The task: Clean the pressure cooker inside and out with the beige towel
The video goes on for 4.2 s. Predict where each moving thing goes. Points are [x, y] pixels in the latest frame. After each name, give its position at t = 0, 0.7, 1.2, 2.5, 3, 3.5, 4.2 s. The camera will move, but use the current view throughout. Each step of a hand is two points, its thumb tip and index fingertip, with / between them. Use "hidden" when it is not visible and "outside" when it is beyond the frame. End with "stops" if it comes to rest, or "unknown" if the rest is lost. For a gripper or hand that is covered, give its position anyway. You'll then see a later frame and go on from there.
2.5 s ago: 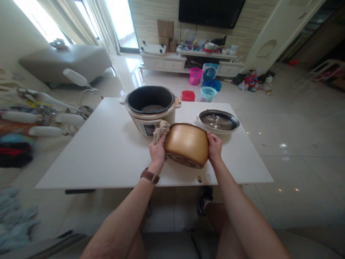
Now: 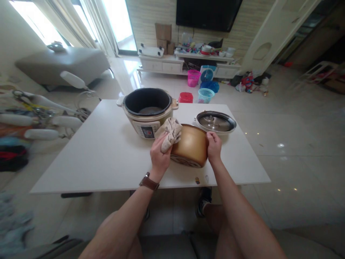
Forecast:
beige towel: [170, 133] [158, 132] [165, 131] [162, 134] [165, 131] [162, 133] [162, 135]
left hand: [172, 142]/[171, 135] [160, 136]/[159, 133] [165, 139]/[164, 133] stops
right hand: [207, 132]/[205, 136] [202, 133]/[204, 140] [201, 134]/[202, 140] [206, 132]/[209, 144] [209, 134]/[207, 144] [210, 130]/[210, 140] [212, 133]/[212, 143]

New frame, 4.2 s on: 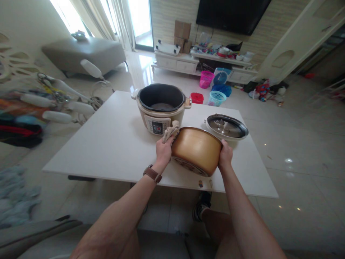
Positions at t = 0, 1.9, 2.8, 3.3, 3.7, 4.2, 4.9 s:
beige towel: [171, 132] [183, 133] [171, 133] [183, 133] [168, 132] [176, 131] [169, 133]
left hand: [173, 135]/[174, 132] [183, 146]/[187, 135] [174, 136]/[174, 133] [185, 144]/[186, 134] [170, 134]/[170, 131] [177, 138]/[179, 132] [172, 136]/[172, 133]

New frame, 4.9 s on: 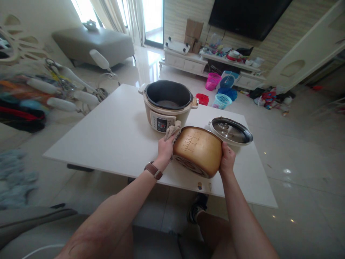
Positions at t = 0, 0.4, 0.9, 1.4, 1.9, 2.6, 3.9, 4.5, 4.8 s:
beige towel: [173, 132] [186, 131] [171, 130] [175, 131] [182, 129] [173, 132] [176, 129] [184, 129] [170, 134]
left hand: [176, 134]/[176, 131] [187, 141]/[188, 133] [173, 133]/[173, 129] [178, 134]/[178, 131] [182, 138]/[183, 130] [176, 134]/[176, 131] [179, 134]/[178, 129] [185, 139]/[186, 131] [173, 133]/[173, 131]

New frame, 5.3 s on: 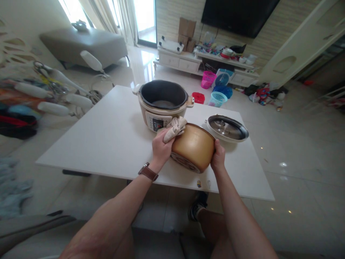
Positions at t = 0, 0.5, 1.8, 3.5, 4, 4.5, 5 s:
golden inner pot: [193, 147] [191, 147] [201, 147] hidden [196, 146] [211, 153] [236, 164]
beige towel: [175, 128] [165, 132] [170, 129] [200, 148] [177, 130] [191, 145] [171, 140]
left hand: [174, 135]/[174, 129] [167, 133]/[167, 131] [172, 134]/[172, 130] [196, 168]/[209, 155] [182, 144]/[186, 132] [184, 161]/[196, 151] [165, 134]/[172, 132]
right hand: [217, 139]/[213, 148] [217, 140]/[215, 148] [230, 137]/[224, 143] unknown

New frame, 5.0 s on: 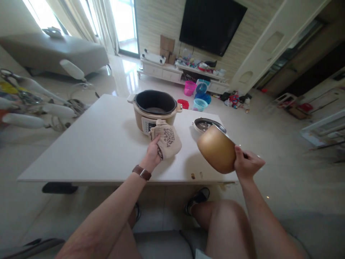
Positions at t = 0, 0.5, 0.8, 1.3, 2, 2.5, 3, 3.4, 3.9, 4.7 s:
golden inner pot: [218, 150] [227, 160] [225, 159] [222, 160] [193, 171] stops
beige towel: [166, 140] [166, 142] [167, 143] [172, 143] [176, 130] [149, 107] [151, 108] [151, 110] [158, 132] [160, 108]
pressure cooker body: [155, 112] [155, 112] [155, 112] [155, 112] [155, 112] [154, 114] [156, 114] [156, 115] [158, 131] [162, 140]
left hand: [161, 135]/[166, 133] [161, 138]/[167, 136] [162, 139]/[168, 137] [166, 139]/[173, 137] [155, 132]/[161, 128] [147, 133]/[146, 131] [141, 133]/[140, 131] [138, 132]/[136, 130] [127, 127]/[126, 127] [129, 125]/[133, 127]
right hand: [237, 147]/[242, 161] [226, 159]/[235, 167] [222, 162]/[230, 170] [218, 170]/[224, 173] [186, 126]/[184, 124] [149, 115]/[152, 111] [154, 122]/[154, 113] [155, 122]/[155, 116] [163, 144]/[161, 136] [162, 116]/[166, 112]

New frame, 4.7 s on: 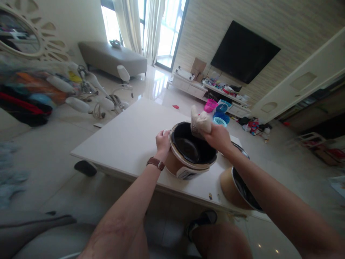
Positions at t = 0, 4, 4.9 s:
beige towel: [201, 122] [191, 143] [199, 132]
right hand: [202, 131]/[203, 127] [194, 145]/[188, 141] [199, 135]/[195, 130]

